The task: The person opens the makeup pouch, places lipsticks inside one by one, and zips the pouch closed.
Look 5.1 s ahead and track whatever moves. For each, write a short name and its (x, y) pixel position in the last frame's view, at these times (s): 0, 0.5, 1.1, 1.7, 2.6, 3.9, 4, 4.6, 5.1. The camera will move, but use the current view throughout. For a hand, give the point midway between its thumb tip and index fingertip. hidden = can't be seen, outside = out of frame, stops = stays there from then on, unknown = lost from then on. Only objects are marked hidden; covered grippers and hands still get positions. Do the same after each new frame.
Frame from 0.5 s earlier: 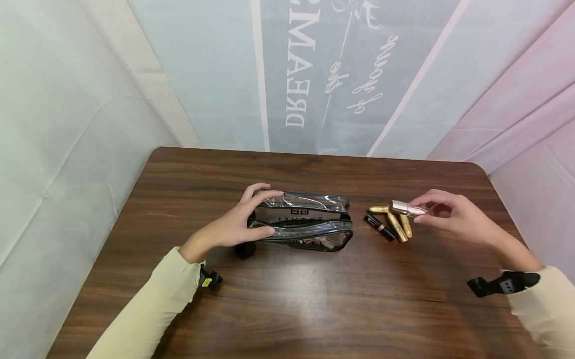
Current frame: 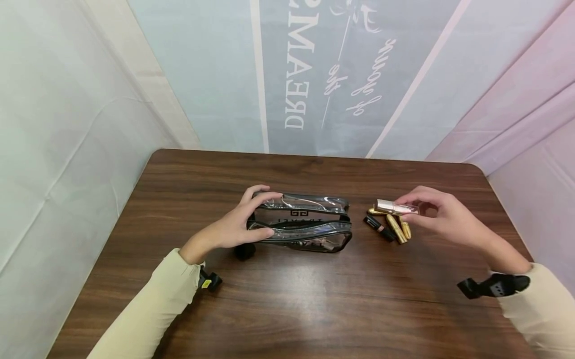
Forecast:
clear-cased rose gold lipstick: (397, 207) (369, 211) (341, 210) (314, 213) (309, 213) hidden hidden hidden hidden
right hand: (407, 214) (379, 216) (348, 216) (321, 217) (315, 218) (316, 220) (316, 220) (335, 220) (355, 226)

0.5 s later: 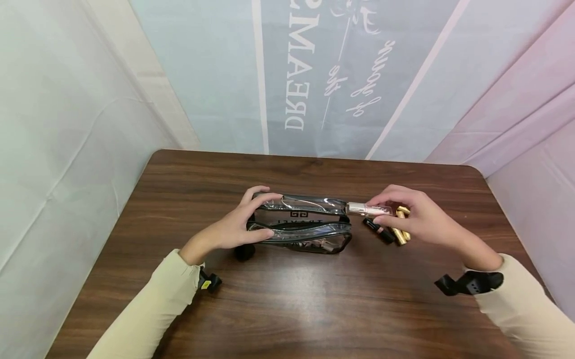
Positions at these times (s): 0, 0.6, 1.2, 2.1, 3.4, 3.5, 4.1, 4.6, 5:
clear-cased rose gold lipstick: (368, 210) (341, 210) (314, 212) (309, 213) hidden hidden hidden hidden hidden
right hand: (378, 215) (347, 216) (321, 216) (314, 217) (315, 219) (316, 219) (334, 220) (355, 226) (380, 234)

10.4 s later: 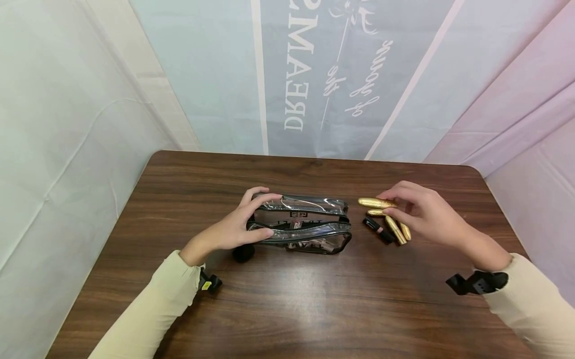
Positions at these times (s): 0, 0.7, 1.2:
gold bullet-shaped lipstick: (376, 203) (349, 210) (322, 217)
right hand: (388, 208) (359, 215) (331, 220)

